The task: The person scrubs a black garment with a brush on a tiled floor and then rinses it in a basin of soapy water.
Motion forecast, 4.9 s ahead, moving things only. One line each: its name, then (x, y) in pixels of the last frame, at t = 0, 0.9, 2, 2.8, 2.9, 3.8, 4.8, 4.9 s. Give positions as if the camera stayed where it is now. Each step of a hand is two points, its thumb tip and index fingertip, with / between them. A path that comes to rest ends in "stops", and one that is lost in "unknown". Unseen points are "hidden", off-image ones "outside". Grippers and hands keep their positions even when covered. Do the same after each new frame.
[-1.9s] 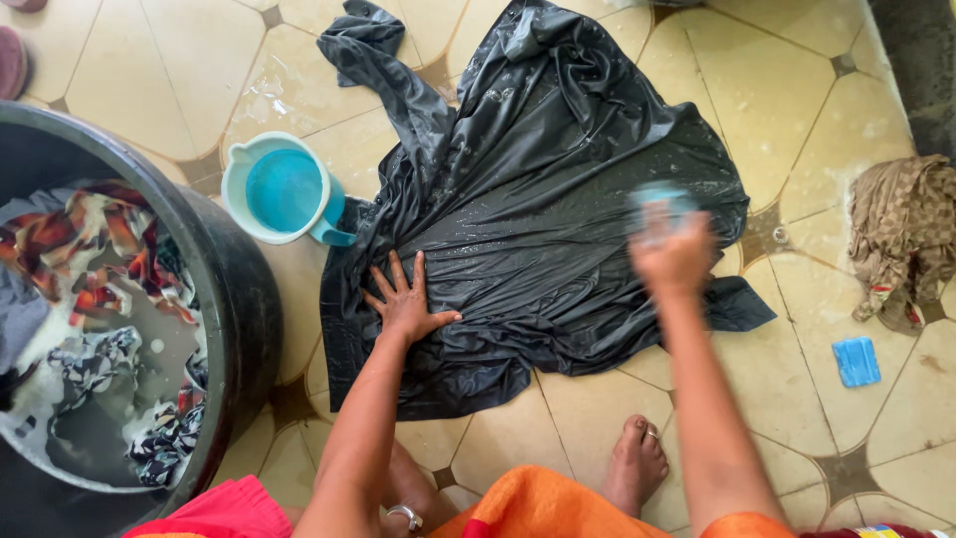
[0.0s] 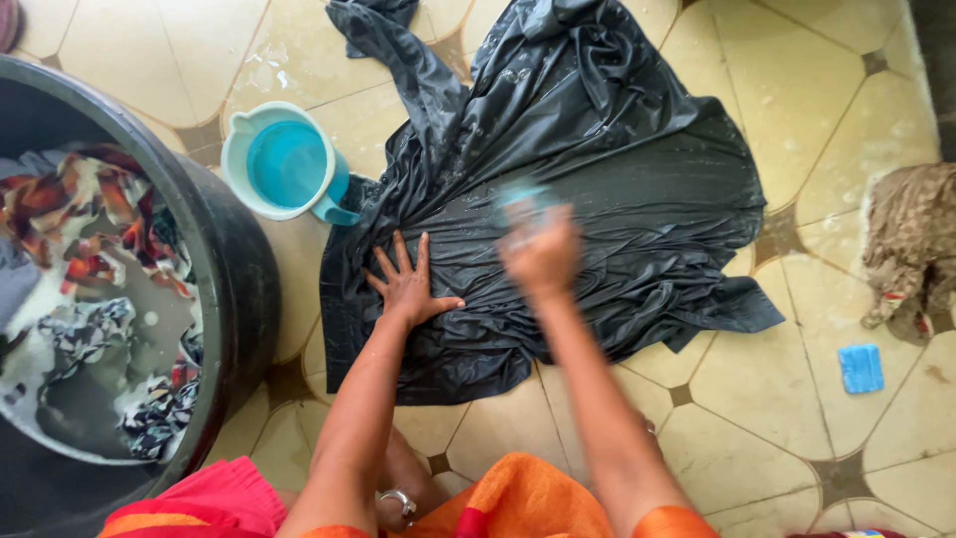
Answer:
black long-sleeved shirt: (545, 217) (549, 210) (561, 206) (562, 215) (563, 210) (562, 215) (542, 234) (539, 237)
blue oval scrub brush: (526, 212) (471, 210) (680, 154) (497, 181) (617, 143) (705, 161) (793, 154) (757, 169)
left hand: (460, 309)/(421, 234) (459, 314)/(419, 235) (522, 326)/(513, 266) (434, 292)/(374, 245) (438, 292)/(380, 243) (466, 250)/(420, 214) (428, 286)/(354, 245) (430, 265)/(386, 242)
right hand: (522, 231)/(546, 204) (481, 238)/(479, 203) (655, 177)/(684, 138) (512, 215)/(505, 178) (605, 173)/(620, 135) (677, 180)/(712, 148) (744, 175)/(796, 144) (716, 187)/(764, 156)

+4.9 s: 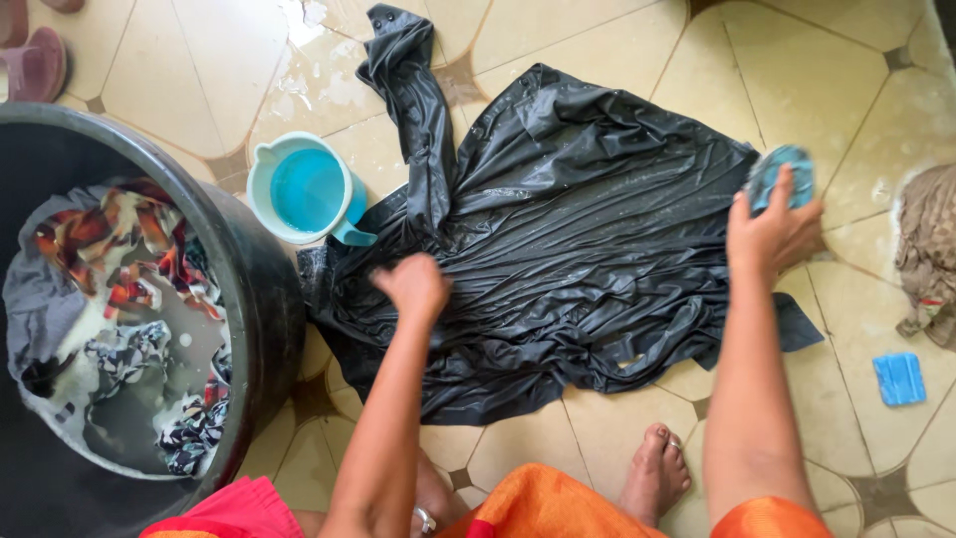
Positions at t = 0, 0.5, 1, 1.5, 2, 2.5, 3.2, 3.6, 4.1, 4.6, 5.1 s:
blue oval scrub brush: (780, 184) (781, 219) (781, 219) (781, 219) (781, 219) (781, 219) (781, 219) (781, 219) (778, 204) (758, 209) (597, 205)
left hand: (453, 279)/(410, 257) (416, 100)/(373, 72) (473, 85)/(436, 20) (491, 240)/(497, 218) (453, 252)/(449, 231) (475, 250)/(462, 226) (416, 202)/(411, 201) (384, 193)/(384, 189) (504, 249)/(504, 229) (488, 276)/(457, 234) (484, 309)/(421, 247)
right hand: (738, 200)/(788, 169) (652, 232)/(676, 212) (650, 235)/(674, 217) (709, 250)/(722, 249) (731, 210)/(733, 192) (879, 179)/(878, 167) (881, 173)/(881, 163) (826, 115)/(829, 106) (744, 231)/(800, 187) (730, 211)/(785, 209) (586, 228)/(604, 200)

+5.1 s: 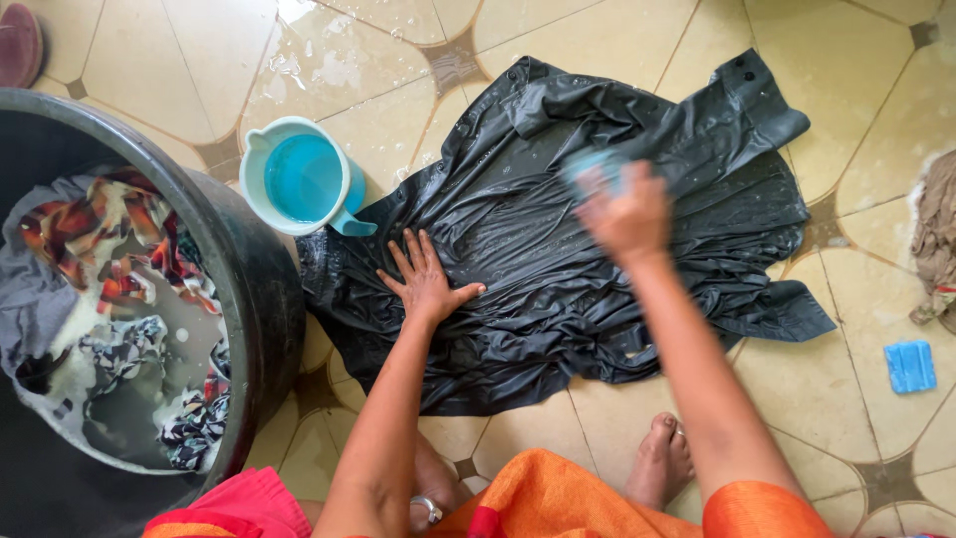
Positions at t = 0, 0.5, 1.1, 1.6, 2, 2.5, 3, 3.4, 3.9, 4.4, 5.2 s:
black long-sleeved shirt: (553, 242) (559, 239) (556, 239) (555, 240) (552, 238) (557, 232) (554, 237) (556, 244) (537, 266) (528, 272) (541, 271)
blue oval scrub brush: (596, 179) (484, 262) (622, 175) (827, 136) (828, 131) (511, 208) (676, 137) (680, 148) (671, 231) (660, 244) (756, 201)
left hand: (484, 289)/(417, 229) (480, 294)/(419, 226) (482, 298)/(420, 227) (483, 299)/(421, 226) (482, 298)/(420, 228) (481, 284)/(421, 225) (483, 287)/(422, 228) (550, 249)/(518, 207) (531, 271)/(481, 216) (562, 287)/(504, 243) (572, 296)/(509, 237)
right hand: (585, 204)/(604, 174) (490, 274)/(491, 235) (597, 205)/(648, 192) (776, 154)/(819, 119) (777, 144)/(823, 114) (514, 233)/(502, 205) (649, 159)/(677, 120) (652, 173)/(678, 132) (635, 240)/(667, 203) (626, 264)/(645, 218) (744, 217)/(772, 184)

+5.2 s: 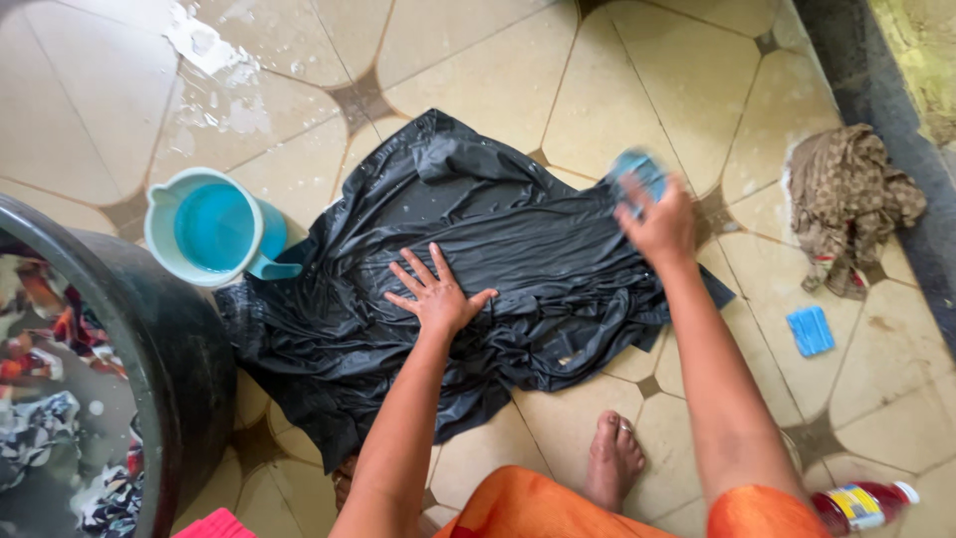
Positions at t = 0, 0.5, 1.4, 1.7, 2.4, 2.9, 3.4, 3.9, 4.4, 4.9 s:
blue oval scrub brush: (638, 181) (681, 148) (717, 178) (674, 187) (662, 193) (500, 237) (652, 193) (714, 181) (753, 191) (753, 191)
left hand: (496, 292)/(428, 243) (494, 283)/(427, 232) (493, 288)/(427, 235) (495, 291)/(430, 235) (492, 291)/(425, 235) (489, 290)/(424, 234) (491, 291)/(424, 237) (492, 293)/(427, 236) (477, 293)/(432, 245) (422, 282)/(416, 259)
right hand: (642, 196)/(660, 163) (640, 174)/(656, 138) (670, 193)/(697, 160) (650, 212)/(665, 176) (630, 219)/(642, 178) (487, 259)/(493, 218) (613, 214)/(648, 186) (671, 196)/(697, 160) (661, 228)/(682, 235) (785, 164)/(773, 180)

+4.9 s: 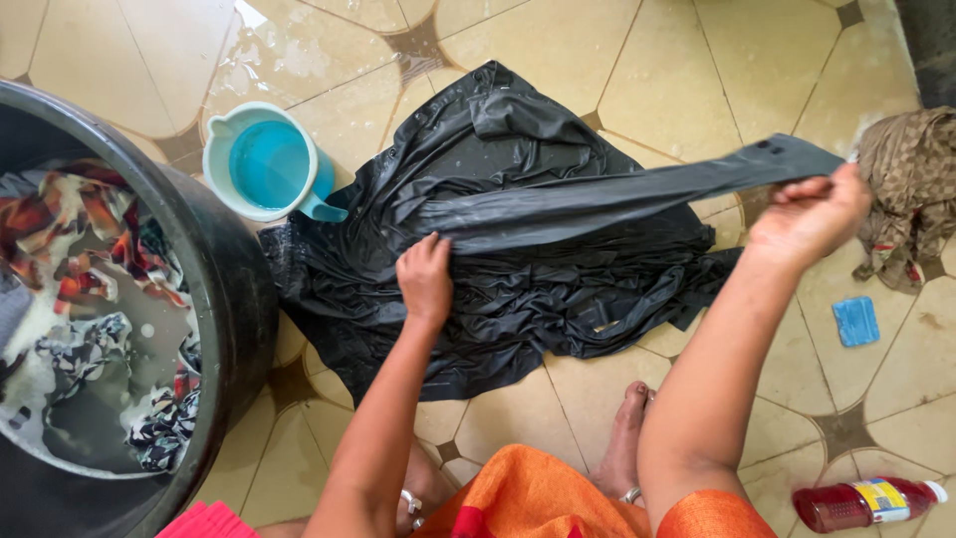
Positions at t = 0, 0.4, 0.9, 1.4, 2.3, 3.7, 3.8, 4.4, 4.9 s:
blue oval scrub brush: (818, 192) (818, 192) (818, 192) (818, 192) (818, 192) (824, 181) (817, 180) (594, 148) (456, 230)
left hand: (453, 260)/(450, 236) (433, 279)/(440, 266) (483, 257)/(478, 220) (445, 242)/(443, 216) (355, 166)/(357, 156) (441, 233)/(419, 200) (432, 224)/(410, 198) (445, 242)/(379, 200) (450, 253)/(382, 204)
right hand: (850, 167)/(834, 183) (860, 209)/(861, 222) (782, 182)/(858, 154) (727, 171)/(743, 156) (704, 140)/(707, 138) (788, 197)/(850, 168) (779, 182)/(854, 155) (584, 183)/(602, 154) (461, 248)/(483, 208)

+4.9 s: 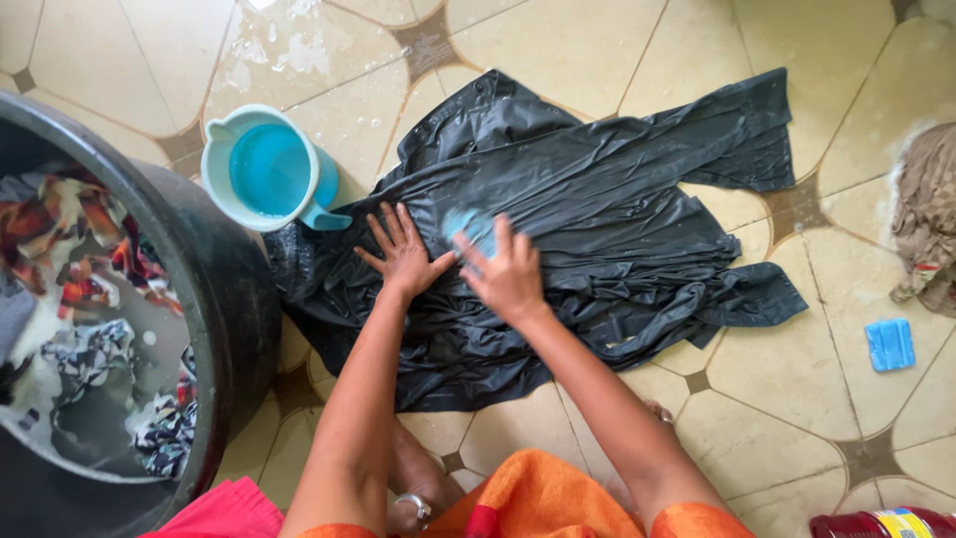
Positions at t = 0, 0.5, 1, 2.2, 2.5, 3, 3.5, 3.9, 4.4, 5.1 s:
blue oval scrub brush: (472, 235) (748, 155) (720, 155) (437, 202) (591, 142) (426, 217) (619, 147) (605, 153) (461, 232) (458, 217)
left hand: (463, 255)/(395, 204) (463, 263)/(395, 211) (463, 263)/(393, 212) (454, 257)/(383, 211) (462, 267)/(385, 217) (447, 257)/(381, 213) stops
right hand: (475, 252)/(499, 211) (699, 173)/(735, 155) (684, 179)/(703, 136) (445, 228)/(434, 190) (574, 176)/(577, 136) (430, 243)/(416, 207) (585, 173)/(641, 144) (579, 180)/(606, 143) (469, 244)/(482, 213) (468, 226)/(496, 195)

